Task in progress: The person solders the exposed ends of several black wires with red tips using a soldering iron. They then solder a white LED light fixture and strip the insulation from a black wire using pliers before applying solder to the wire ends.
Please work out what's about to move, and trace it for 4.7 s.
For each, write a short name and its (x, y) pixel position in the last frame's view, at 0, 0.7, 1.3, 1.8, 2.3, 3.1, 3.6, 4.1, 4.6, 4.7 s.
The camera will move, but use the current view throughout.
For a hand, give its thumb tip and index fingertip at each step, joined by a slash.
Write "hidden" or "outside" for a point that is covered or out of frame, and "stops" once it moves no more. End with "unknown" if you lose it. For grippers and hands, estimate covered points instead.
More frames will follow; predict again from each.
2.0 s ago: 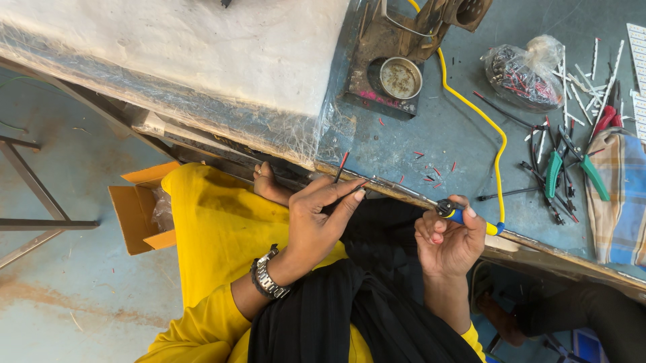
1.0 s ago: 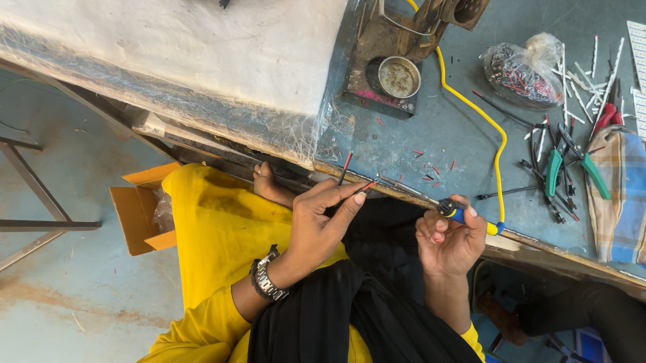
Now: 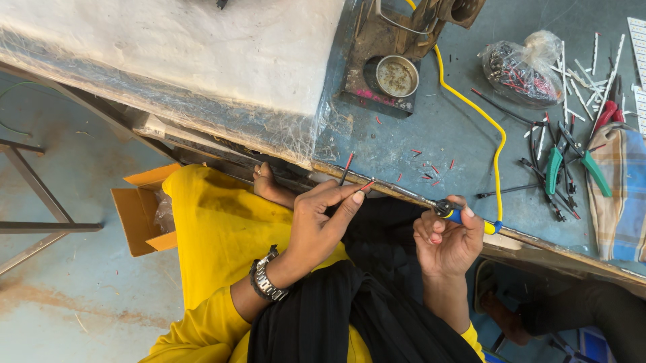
yellow and blue soldering iron: (453, 213) (453, 212) (483, 205) (521, 180) (538, 146) (480, 40) (456, 45) (469, 33) stops
black wire with red tips: (344, 175) (351, 177) (246, 146) hidden hidden hidden hidden hidden hidden hidden
bundle of black red-tipped wires: hidden outside outside outside outside (229, 5) (182, 82) (337, 168) (354, 169) (368, 181)
left hand: (360, 196)/(365, 181) (359, 197)/(367, 198) (265, 163)/(272, 153) outside unknown
right hand: (469, 211)/(454, 201) (469, 211)/(455, 201) (485, 211)/(473, 193) (534, 186)/(517, 175) (551, 158)/(538, 145) (450, 46)/(468, 25) (408, 80)/(428, 67) (397, 146)/(368, 126) (351, 232)/(399, 170) (362, 257)/(393, 195)

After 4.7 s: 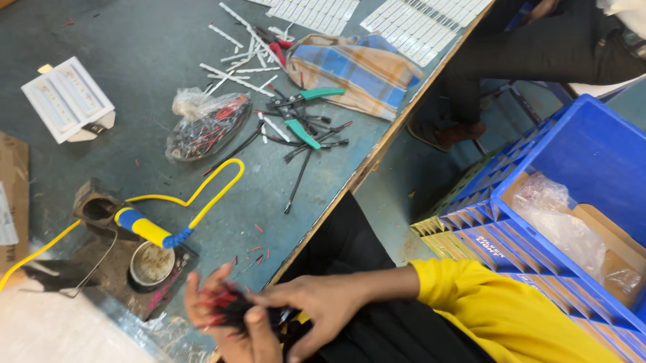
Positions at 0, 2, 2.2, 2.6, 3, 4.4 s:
bundle of black red-tipped wires: (240, 313) outside outside outside outside hidden
white LED light fixture: (68, 100) (68, 100) (93, 79) (131, 47) (179, 7) (216, 302)
left hand: (255, 307)/(207, 278) (202, 320)/(198, 315) (198, 322)/(194, 322) (204, 309)/(188, 312) (200, 308)/(193, 317) outside
right hand: (297, 361)/(256, 305) (238, 94)/(228, 80) unknown

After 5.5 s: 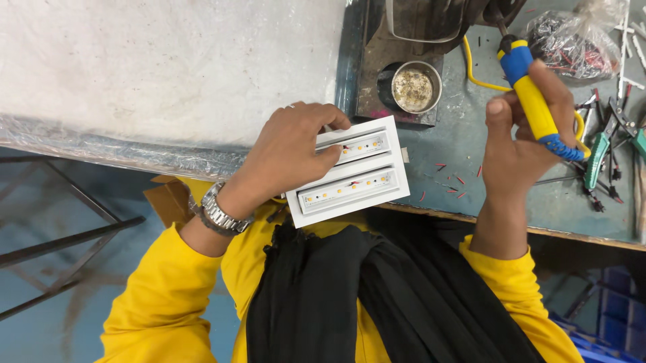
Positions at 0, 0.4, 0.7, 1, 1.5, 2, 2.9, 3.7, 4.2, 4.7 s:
yellow and blue soldering iron: (518, 66) (590, 136) (539, 188) (481, 178) (458, 168) (457, 172) (463, 171) (459, 173) (523, 168) (483, 191)
white LED light fixture: (345, 171) (345, 172) (343, 171) (341, 170) (336, 172) (334, 172) (332, 172) (340, 168) (345, 162) (337, 156)
left hand: (338, 147)/(344, 127) (339, 147)/(340, 128) (338, 148)/(337, 131) (338, 148)/(333, 132) (336, 150)/(327, 135) (334, 151)/(324, 135) (334, 148)/(329, 131) (332, 146)/(341, 126) (321, 146)/(343, 115) (332, 172)/(334, 149)
right hand: (497, 102)/(533, 80) (619, 165)/(617, 139) (574, 200)/(572, 186) (499, 183)/(496, 172) (469, 169)/(466, 158) (460, 175)/(456, 165) (462, 176)/(456, 167) (465, 177)/(460, 168) (551, 180)/(545, 160) (503, 189)/(504, 172)

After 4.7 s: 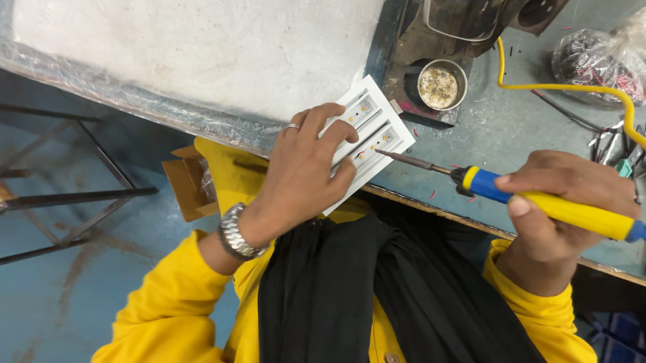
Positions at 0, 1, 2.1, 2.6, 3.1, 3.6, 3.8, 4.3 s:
yellow and blue soldering iron: (490, 185) (458, 179) (452, 198) (587, 186) (539, 171) (431, 152) (428, 140) (412, 130)
white LED light fixture: (350, 144) (345, 147) (348, 147) (324, 126) stops
left hand: (344, 157)/(349, 134) (352, 159)/(353, 128) (341, 173)/(361, 133) (313, 147)/(296, 86) (326, 178)/(303, 122) (304, 154)/(314, 102) (306, 156)/(315, 101) (300, 153)/(315, 102)
right hand: (511, 190)/(514, 174) (471, 184)/(468, 173) (467, 204)/(463, 191) (622, 217)/(610, 199) (573, 186)/(565, 171) (451, 156)/(448, 148) (444, 146)/(442, 138) (427, 135)/(427, 129)

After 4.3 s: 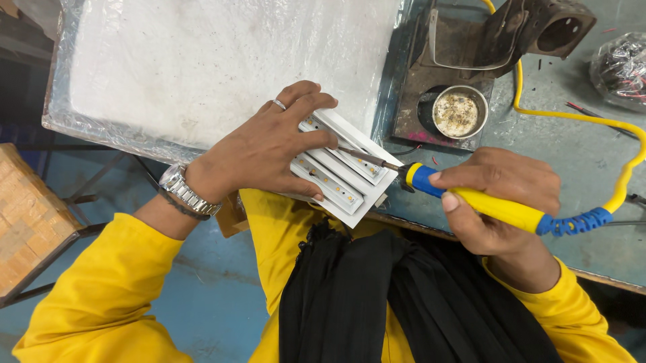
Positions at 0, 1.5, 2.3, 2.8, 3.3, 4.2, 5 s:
yellow and blue soldering iron: (427, 180) (470, 209) (404, 231) (379, 227) (370, 232) outside (555, 76)
white LED light fixture: (338, 164) (341, 164) (332, 158) (333, 158) (334, 159) (336, 162) (316, 151)
left hand: (318, 194)/(331, 144) (317, 196)/(327, 145) (309, 189)/(315, 178) (307, 185)/(310, 175) (308, 189)/(310, 179) (304, 194)/(304, 180) (308, 178)/(300, 108)
right hand: (443, 186)/(443, 180) (488, 218)/(491, 203) (430, 233)/(434, 221) (406, 231)/(406, 220) (400, 246)/(392, 233) outside (458, 160)/(485, 113)

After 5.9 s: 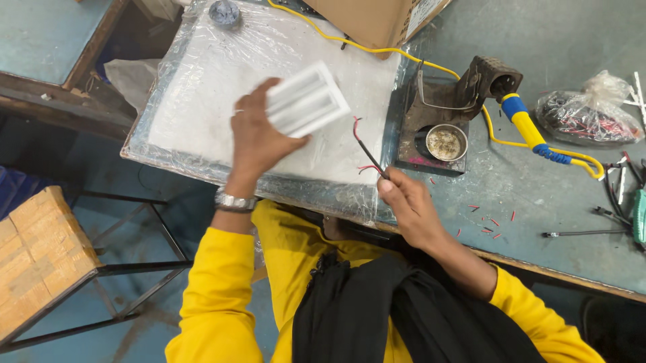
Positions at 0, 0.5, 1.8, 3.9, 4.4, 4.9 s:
white LED light fixture: (303, 101) (324, 152) stops
black cable with bent red leads: (371, 158) (368, 187) (409, 235) (397, 254) (394, 267) (395, 279)
left hand: (309, 137)/(280, 79) (382, 204)/(401, 197) (417, 266)/(409, 259) (411, 266)/(414, 266) (411, 274)/(412, 275) (409, 275)/(407, 275)
right hand: (384, 181)/(387, 198) (391, 206)/(387, 233) (429, 240)/(426, 235) (610, 229)/(645, 198) unknown

